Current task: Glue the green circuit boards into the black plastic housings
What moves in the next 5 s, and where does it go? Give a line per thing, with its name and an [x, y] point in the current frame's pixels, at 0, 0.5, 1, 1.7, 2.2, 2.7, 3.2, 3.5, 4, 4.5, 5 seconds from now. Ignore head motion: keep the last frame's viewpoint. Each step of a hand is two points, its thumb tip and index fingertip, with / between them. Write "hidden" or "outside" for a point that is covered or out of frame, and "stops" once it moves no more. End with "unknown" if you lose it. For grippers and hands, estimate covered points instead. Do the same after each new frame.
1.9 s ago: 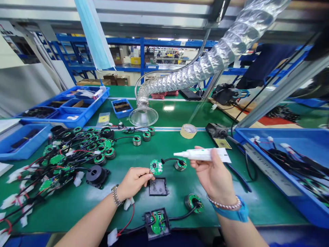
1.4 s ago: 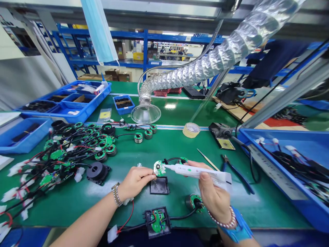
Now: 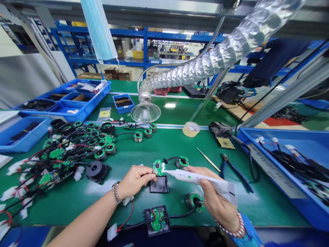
white glue tube: [202, 180] [191, 180] [192, 191] [203, 128] stops
green circuit board wired to a coil: [158, 167] [159, 167] [159, 167] [159, 167] [163, 177] [160, 184] [160, 185] [161, 185] [161, 185] [160, 184] [158, 185]
left hand: [155, 172]/[156, 182] [155, 173]/[156, 183] [155, 173]/[156, 183] [154, 172]/[153, 175] [152, 174]/[159, 178] [153, 177]/[156, 182] [153, 198]/[155, 189] [155, 197]/[158, 190] [155, 197]/[158, 191] [155, 197]/[156, 191] [148, 190]/[156, 182]
right hand: [199, 178]/[186, 169] [188, 178]/[177, 170] [186, 188]/[173, 176] [210, 124]/[205, 124] [177, 173]/[171, 171] [174, 191]/[172, 192] [172, 187]/[174, 192] [172, 185]/[173, 190] [171, 185]/[171, 188] [166, 194]/[163, 190] [165, 191]/[160, 191]

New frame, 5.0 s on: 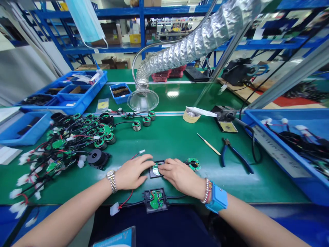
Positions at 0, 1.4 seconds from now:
left hand: [146, 174]/[154, 166] [145, 170]/[145, 173]
right hand: [162, 174]/[159, 175] [158, 177]/[153, 169]

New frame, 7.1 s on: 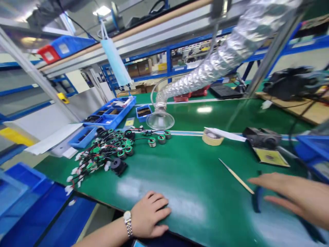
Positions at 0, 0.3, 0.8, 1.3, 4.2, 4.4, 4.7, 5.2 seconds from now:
green circuit board wired to a round black part: [119, 167] [119, 167] [122, 168] [147, 183] [192, 176] [193, 177] [190, 177] [188, 176]
left hand: [167, 228]/[171, 211] [151, 220]/[155, 211] [122, 173]/[122, 160] [119, 186]/[121, 173] [154, 167]/[151, 169] [155, 163]/[150, 168] [153, 168]/[147, 174] [151, 168]/[148, 177]
right hand: [244, 190]/[231, 182] [171, 185]/[165, 180] [157, 194]/[152, 183] [145, 185]/[140, 171] unknown

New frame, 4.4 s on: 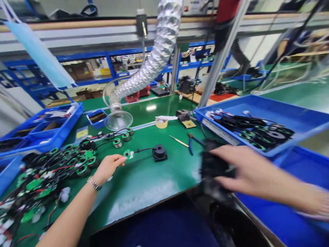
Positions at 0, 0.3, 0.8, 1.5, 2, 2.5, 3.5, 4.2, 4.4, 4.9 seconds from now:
white glue tube: [166, 118] [166, 118] [166, 118] [166, 119] [169, 125] [160, 136] [155, 151] [154, 155] [150, 156] [151, 159]
green circuit board wired to a round black part: [159, 153] [157, 152] [154, 153] [152, 152] [151, 151] [153, 153] [147, 151] stops
left hand: [128, 156]/[125, 164] [128, 159]/[124, 169] [126, 161]/[125, 172] [125, 167]/[125, 174] [124, 163]/[125, 170] [125, 165]/[126, 169] [125, 166]/[126, 172] stops

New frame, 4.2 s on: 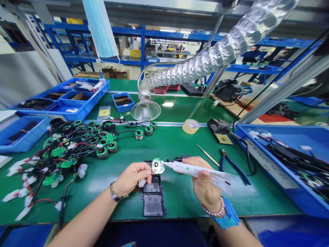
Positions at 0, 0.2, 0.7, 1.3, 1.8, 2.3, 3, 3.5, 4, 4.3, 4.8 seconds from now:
white glue tube: [198, 172] [198, 175] [201, 182] [194, 187] [191, 188] [202, 129] [197, 125] stops
green circuit board wired to a round black part: [181, 161] [182, 160] [183, 162] [184, 163] [184, 163] [186, 163] [186, 164] [188, 165] [188, 166] [186, 166] [185, 163]
left hand: [153, 170]/[151, 176] [153, 170]/[151, 176] [153, 170]/[151, 177] [154, 170]/[152, 176] [154, 171]/[152, 176] [154, 170]/[151, 177] [144, 163]/[150, 169] [145, 165]/[149, 170] [149, 175]/[152, 172] stops
right hand: [202, 169]/[183, 162] [202, 174]/[180, 165] [204, 181]/[181, 170] [198, 192]/[174, 176] [193, 195]/[171, 177] [207, 126]/[202, 124] [169, 166]/[164, 164] [166, 167]/[164, 167] [166, 166]/[166, 169] [165, 167]/[165, 171] [162, 169]/[163, 173]

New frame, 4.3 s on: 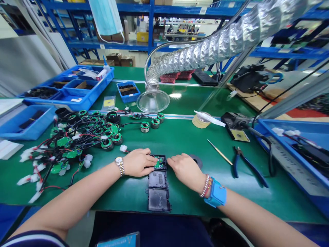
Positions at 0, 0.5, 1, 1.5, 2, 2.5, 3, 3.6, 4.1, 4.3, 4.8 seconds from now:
green circuit board wired to a round black part: [195, 163] [194, 160] [195, 163] [203, 162] stops
left hand: [154, 170]/[157, 167] [154, 169]/[156, 168] [154, 168]/[157, 167] [154, 168]/[157, 166] [154, 168]/[157, 166] [147, 160]/[154, 156] [143, 155]/[143, 157] [146, 160]/[143, 164] [145, 159]/[146, 162] [151, 163]/[155, 158] [155, 169]/[158, 165]
right hand: [172, 163]/[171, 166] [169, 165]/[169, 169] [195, 166]/[187, 155] [172, 166]/[169, 159] [168, 166]/[160, 162] [160, 171]/[156, 165] [159, 171]/[156, 167] [154, 170]/[151, 161] [156, 167]/[155, 162] [169, 163]/[161, 154] [172, 165]/[164, 161]

